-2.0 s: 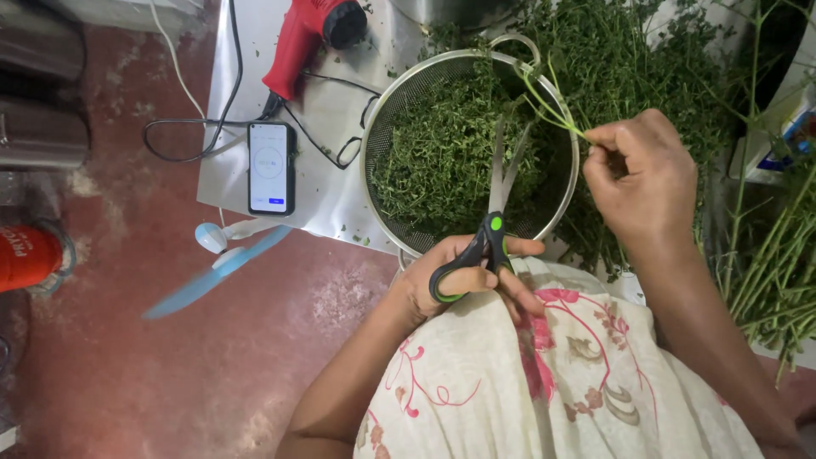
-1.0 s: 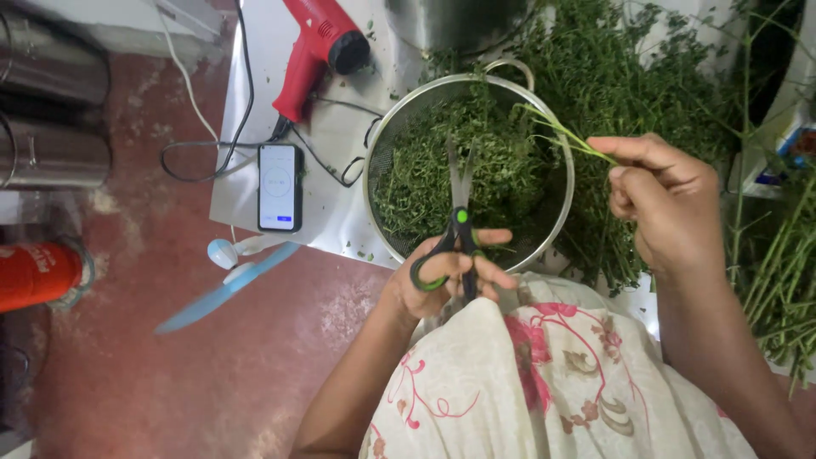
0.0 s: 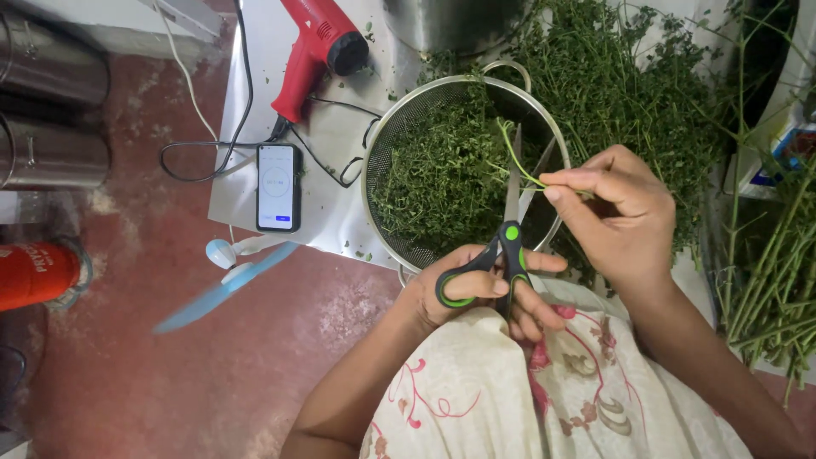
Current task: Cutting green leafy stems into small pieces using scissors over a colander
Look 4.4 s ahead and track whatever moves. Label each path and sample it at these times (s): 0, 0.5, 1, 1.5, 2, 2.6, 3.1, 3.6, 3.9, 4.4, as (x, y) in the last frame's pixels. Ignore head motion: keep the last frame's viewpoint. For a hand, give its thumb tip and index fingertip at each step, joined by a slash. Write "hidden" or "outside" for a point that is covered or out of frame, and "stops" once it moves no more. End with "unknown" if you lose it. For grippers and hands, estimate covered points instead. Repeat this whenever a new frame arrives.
black and green scissors: (510, 233) (485, 234) (499, 221) (491, 219) (545, 221) (510, 230) (555, 246) (519, 246) (523, 240) (532, 206)
green leafy stem: (525, 173) (542, 146) (543, 178) (641, 190) (737, 216) hidden hidden hidden hidden hidden
green leafy stem: hidden hidden hidden hidden hidden hidden hidden (670, 97) (720, 70) (731, 98)
left hand: (504, 290)/(563, 269) (502, 269)/(535, 248) (497, 278)/(544, 234) (511, 273)/(531, 247) (559, 285)/(583, 233) (538, 272)/(532, 219) (563, 293)/(569, 226) (522, 289)/(528, 225) (520, 283)/(538, 220) (544, 225)/(572, 193)
right hand: (552, 180)/(549, 172) (585, 160)/(584, 150) (582, 181)/(579, 173) (668, 214)/(664, 202) (770, 247)/(759, 237) outside (660, 149)/(656, 141) (688, 139)/(696, 113) (753, 150)/(753, 112) (767, 180)/(767, 158)

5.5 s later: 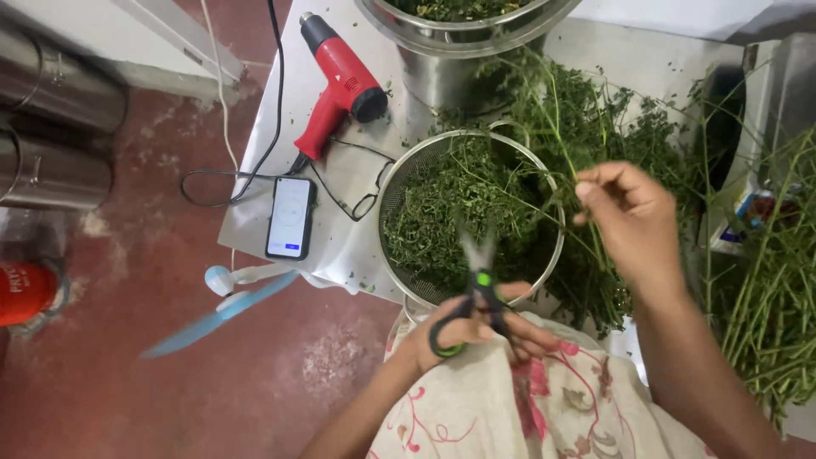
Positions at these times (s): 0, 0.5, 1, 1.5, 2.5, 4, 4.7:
black and green scissors: (482, 279) (525, 245) (484, 272) (506, 282) (484, 277) (493, 253) (502, 265)
green leafy stem: (558, 143) (509, 174) (519, 167) (508, 183) (508, 172) (523, 201) (532, 197)
left hand: (494, 334)/(533, 283) (529, 302)/(577, 274) (504, 326)/(540, 290) (503, 332)/(548, 322) (491, 335)/(540, 301) (505, 291)/(530, 289) (498, 315)/(545, 304)
right hand: (581, 187)/(580, 177) (551, 206)/(555, 197) (556, 204)/(557, 186) (538, 206)/(548, 173) (545, 205)/(563, 190) (568, 232)/(576, 230) (584, 234)/(580, 224)

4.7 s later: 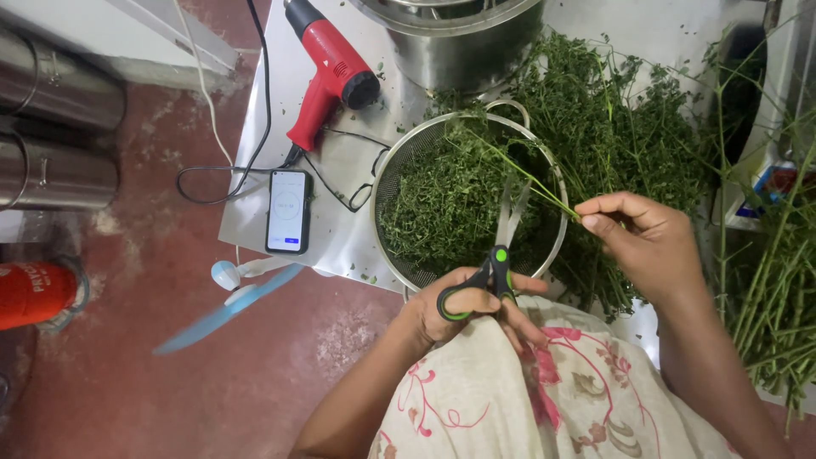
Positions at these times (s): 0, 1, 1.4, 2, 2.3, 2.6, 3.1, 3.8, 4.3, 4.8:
black and green scissors: (500, 256) (482, 265) (470, 256) (495, 239) (476, 242) (485, 237) (481, 237) (498, 256) (501, 258) (471, 262)
green leafy stem: (533, 180) (559, 174) (580, 162) (568, 213) (577, 214) (577, 214) (577, 214) (549, 203) (530, 200) (526, 180)
left hand: (497, 309)/(546, 294) (477, 312)/(527, 286) (476, 311)/(522, 278) (499, 289)/(531, 268) (498, 285)/(516, 266) (505, 281)/(519, 259) (504, 291)/(518, 252) (516, 311)/(537, 270) (517, 318)/(550, 276) (472, 318)/(481, 250)
right hand: (586, 219)/(582, 208) (615, 208)/(609, 202) (644, 198)/(634, 201) (643, 237)/(630, 232) (792, 255)/(780, 251) outside (636, 223)/(635, 220) (583, 222)/(580, 209) (565, 229)/(565, 215) (562, 209)/(570, 177)

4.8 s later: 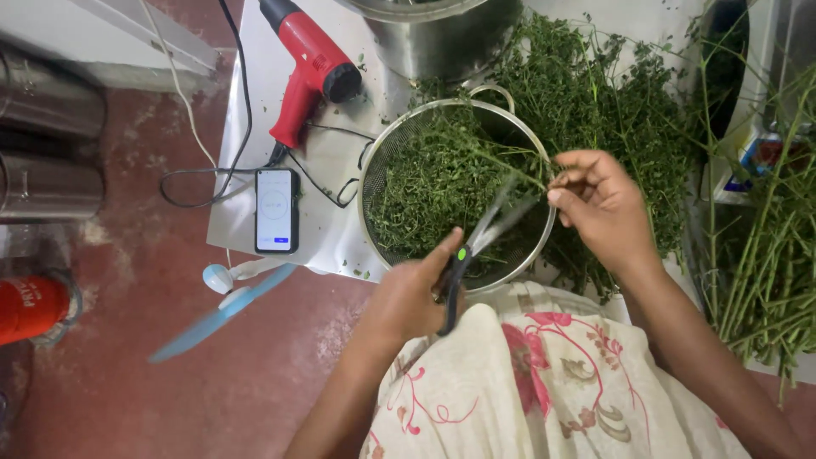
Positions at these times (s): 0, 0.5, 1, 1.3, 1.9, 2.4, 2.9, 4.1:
black and green scissors: (462, 254) (457, 244) (460, 240) (449, 246) (451, 265) (459, 259) (475, 240) (469, 258)
green leafy stem: (513, 168) (502, 179) (484, 198) (504, 177) (513, 137) (512, 173) (502, 191) (505, 161)
left hand: (465, 310)/(471, 241) (432, 288)/(445, 228) (432, 281)/(451, 232) (445, 294)/(448, 235) (451, 299)/(471, 269) (452, 304)/(495, 286) (479, 287)/(506, 261) (471, 305)/(484, 277)
right hand: (551, 196)/(557, 163) (543, 211)/(571, 154) (528, 225)/(543, 176) (543, 203)/(541, 184) (559, 198)/(549, 184) (583, 197)/(566, 183) (570, 221)/(553, 211) (527, 178)/(520, 173)

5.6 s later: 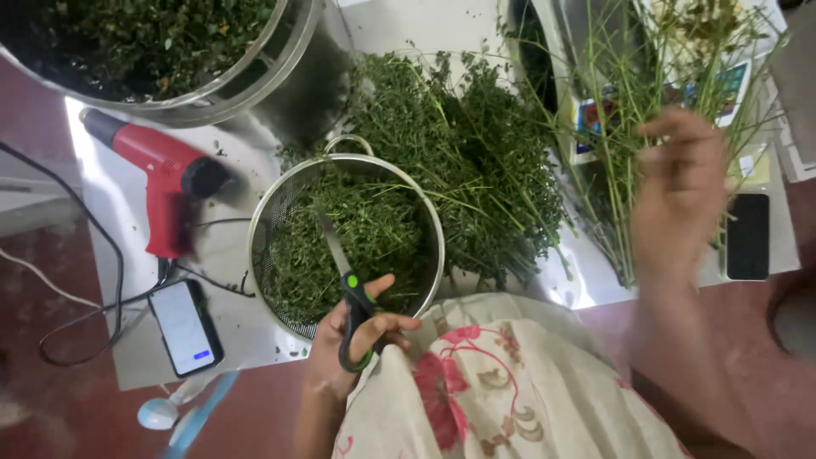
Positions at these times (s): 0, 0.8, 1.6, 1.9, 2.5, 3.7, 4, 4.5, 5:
black and green scissors: (351, 282) (353, 275) (387, 287) (414, 284) (368, 265) (397, 272) (380, 289) (382, 284) (380, 281)
thin forked green stem: hidden (460, 194) (524, 137) (472, 150) (445, 187) hidden hidden hidden hidden
long green leafy stem: hidden hidden hidden hidden hidden hidden (508, 162) (560, 143) (603, 106)
left hand: (388, 315)/(390, 278) (392, 311)/(391, 270) (421, 328)/(428, 278) (425, 345)/(442, 266) (402, 303)/(420, 286) (433, 315)/(431, 258) (416, 331)/(410, 269) (412, 330)/(412, 265) (418, 330)/(411, 260)
right hand: (643, 153)/(644, 137) (478, 215)/(482, 201) (541, 198)/(540, 199) (505, 207)/(504, 204) (488, 231)/(486, 224) (628, 173)/(628, 170) (532, 193)/(539, 175) (627, 193)/(635, 169) (630, 188)/(633, 164)

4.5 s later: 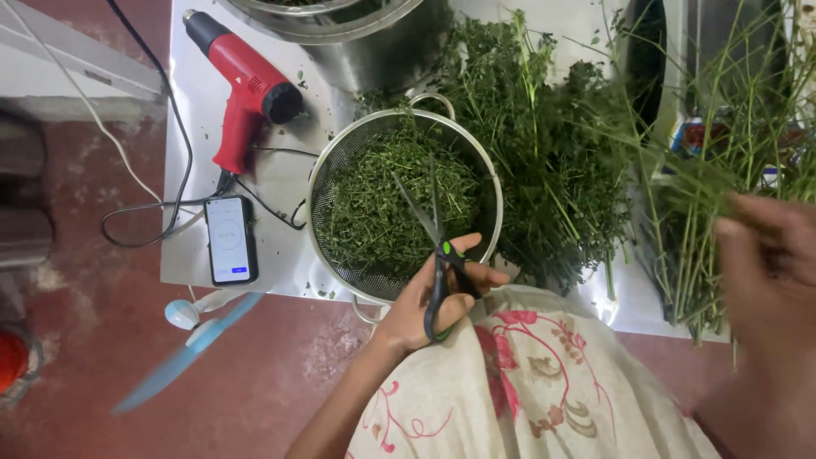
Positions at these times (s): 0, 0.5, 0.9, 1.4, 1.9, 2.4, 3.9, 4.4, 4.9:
black and green scissors: (445, 249) (440, 245) (430, 252) (438, 260) (453, 268) (475, 259) (466, 254) (447, 241) (446, 245)
long green leafy stem: (663, 156) (733, 126) (504, 180) (506, 181) (502, 168) (512, 175) (460, 175) (478, 203) (460, 163)
left hand: (467, 299)/(476, 239) (468, 301)/(475, 234) (456, 304)/(467, 247) (459, 313)/(478, 260) (473, 321)/(489, 268) (488, 318)/(533, 281) (483, 298)/(508, 285) (461, 288)/(494, 261) (459, 289)/(488, 262)
right hand: (723, 225)/(740, 202) (734, 219)/(746, 195) (546, 225)/(533, 218) (532, 214)/(531, 206) (535, 214)/(526, 208) (544, 211)/(552, 188) (485, 225)/(493, 221) (532, 266)/(530, 264) (504, 204)/(492, 198)

